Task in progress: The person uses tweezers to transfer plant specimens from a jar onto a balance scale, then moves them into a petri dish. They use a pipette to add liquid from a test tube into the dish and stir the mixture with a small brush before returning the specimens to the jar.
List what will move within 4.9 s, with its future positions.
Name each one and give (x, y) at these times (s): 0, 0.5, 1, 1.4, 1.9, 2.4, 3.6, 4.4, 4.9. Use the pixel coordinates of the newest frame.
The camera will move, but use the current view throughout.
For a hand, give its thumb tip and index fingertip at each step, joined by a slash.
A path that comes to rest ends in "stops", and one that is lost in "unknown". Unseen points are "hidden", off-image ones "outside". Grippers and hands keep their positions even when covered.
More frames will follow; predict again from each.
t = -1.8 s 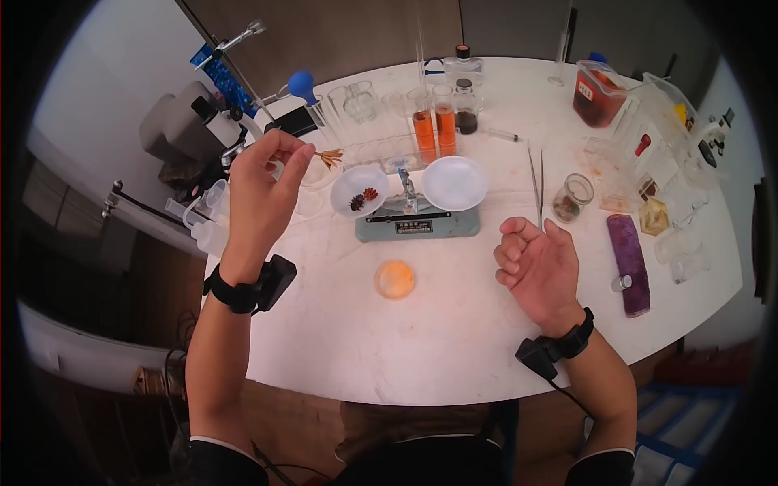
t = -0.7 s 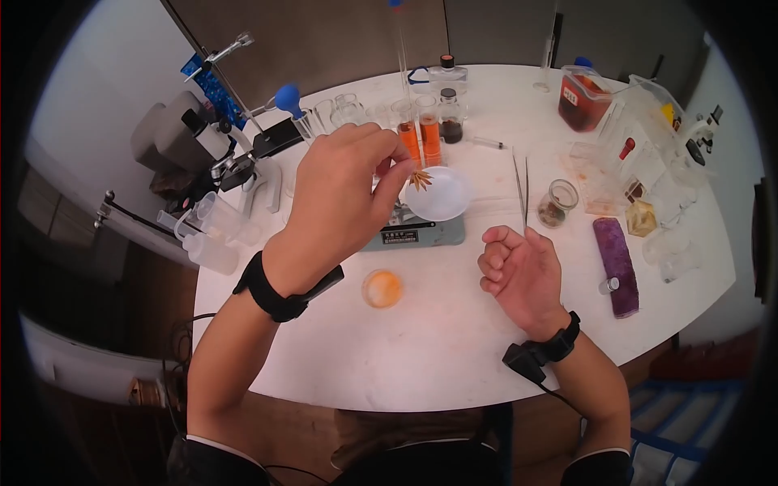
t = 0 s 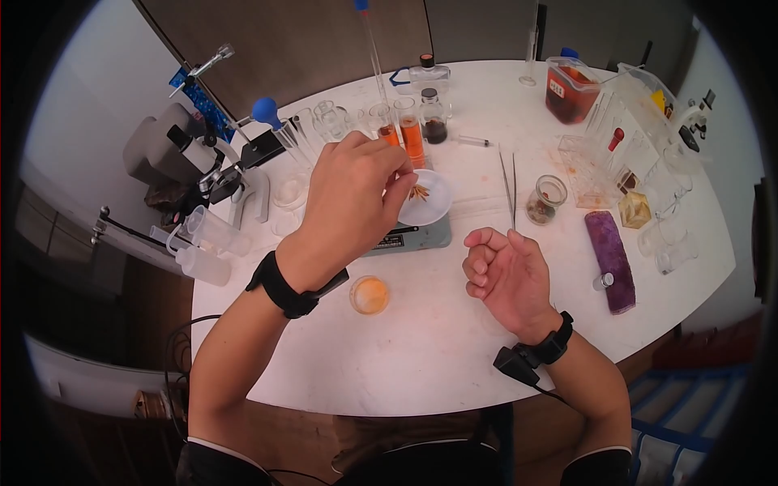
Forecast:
long glass pipette with blue bulb: (377, 70) (377, 70) (377, 70) (377, 70) (377, 70) (377, 70) (377, 70) (377, 62) (365, 48)
left hand: (406, 177)/(401, 177) (405, 179)/(401, 178) (405, 181)/(402, 179) (376, 175)/(371, 168) (290, 284)/(285, 288) (279, 271)/(280, 278) (273, 253)/(280, 259) stops
right hand: (511, 228)/(472, 243) (510, 229)/(471, 243) (511, 229)/(472, 243) (516, 226)/(477, 241) (513, 226)/(474, 241) (520, 229)/(484, 248) (473, 19)/(469, 24) outside/(344, 4) outside

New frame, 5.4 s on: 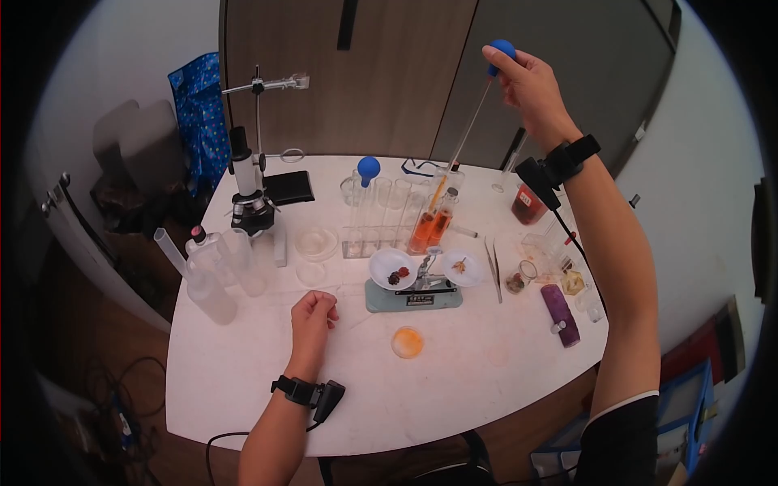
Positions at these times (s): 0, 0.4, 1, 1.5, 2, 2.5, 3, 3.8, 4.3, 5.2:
long glass pipette with blue bulb: (469, 128) (476, 123) (476, 123) (477, 123) (478, 125) (480, 125) (482, 124) (496, 122) (545, 141) (503, 276)
right hand: (487, 51)/(492, 67) (497, 45)/(498, 57) (497, 46)/(498, 55) (494, 49)/(495, 54) (496, 50)/(496, 56) (501, 49)/(502, 57) (503, 53)/(504, 61) (532, 48)/(531, 62) (659, 69)/(639, 48) (594, 201)/(568, 189)

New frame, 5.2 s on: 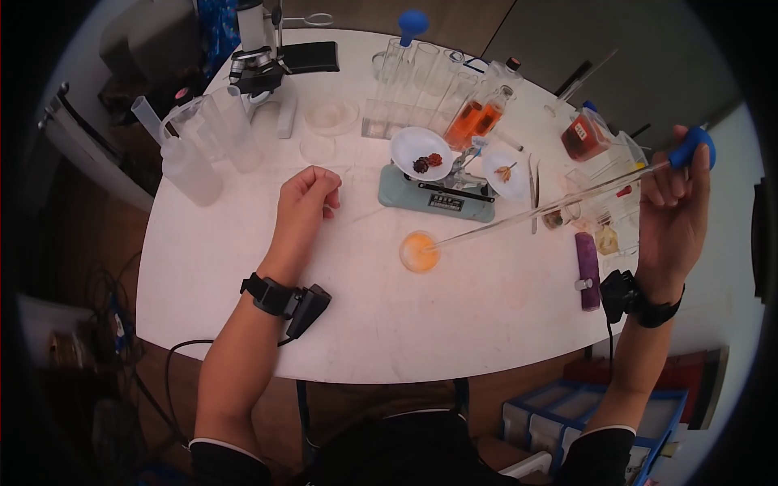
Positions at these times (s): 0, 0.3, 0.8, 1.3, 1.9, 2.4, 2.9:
long glass pipette with blue bulb: (562, 202) (555, 202) (548, 190) (543, 185) (541, 169) (545, 176) (549, 183)
right hand: (702, 154)/(672, 125) (689, 154)/(657, 128) (678, 135)/(642, 113) (667, 133)/(633, 108) (659, 109)/(623, 89) unknown

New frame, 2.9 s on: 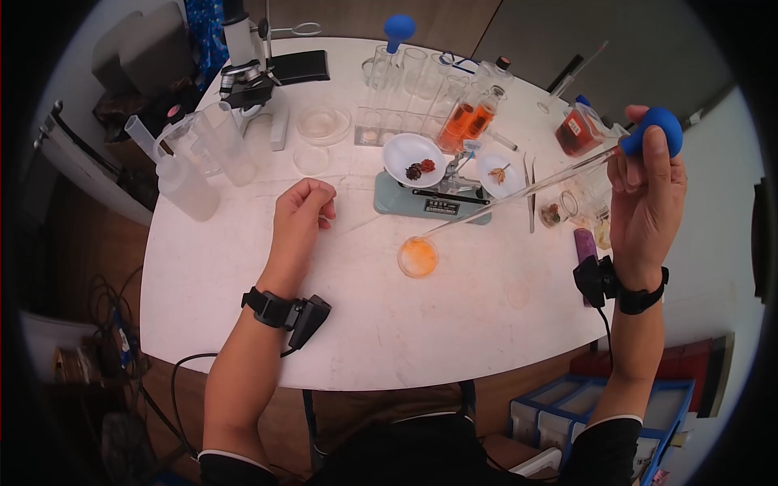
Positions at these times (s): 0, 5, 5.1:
right hand: (659, 132)/(628, 110) (665, 142)/(635, 126) (666, 143)/(634, 126)

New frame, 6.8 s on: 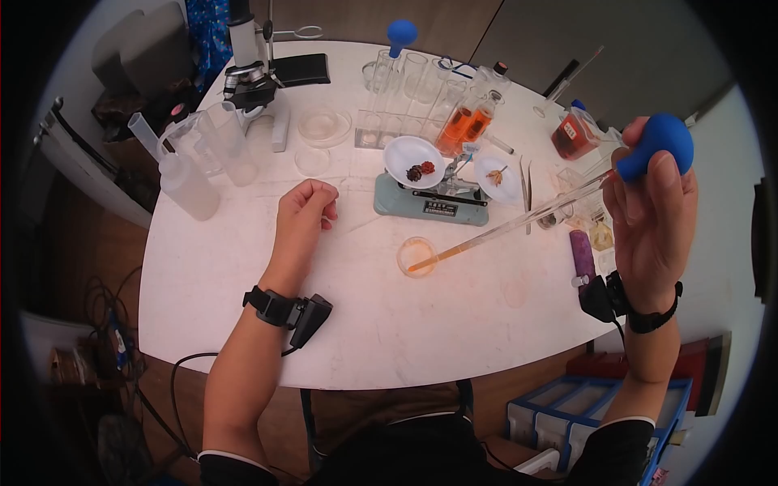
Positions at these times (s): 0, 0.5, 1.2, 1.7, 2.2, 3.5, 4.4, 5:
long glass pipette with blue bulb: (539, 211) (524, 182) (541, 187) (557, 203) (580, 200) (618, 57) (591, 53) (593, 52)
right hand: (664, 154)/(621, 134) (639, 112)/(606, 104) (655, 134)/(623, 122) (685, 150)/(655, 137) (710, 162)/(686, 144) unknown

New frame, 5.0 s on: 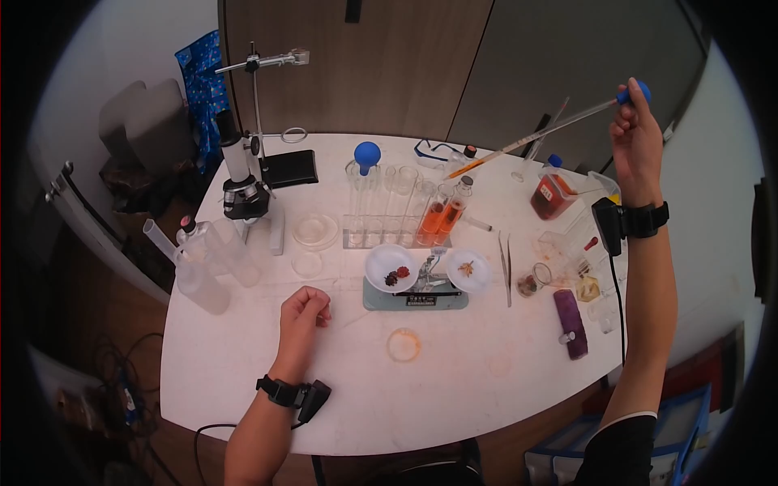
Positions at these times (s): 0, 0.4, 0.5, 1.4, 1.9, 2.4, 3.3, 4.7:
long glass pipette with blue bulb: (545, 131) (543, 137) (543, 137) (538, 137) (537, 137) (536, 136) (536, 136) (500, 119)
right hand: (634, 85)/(621, 90) (625, 87)/(614, 93) (624, 86)/(613, 92) (617, 79)/(610, 89) (614, 77)/(609, 86) (612, 76)/(605, 82) (607, 78)/(598, 79) (536, 36)/(535, 38)

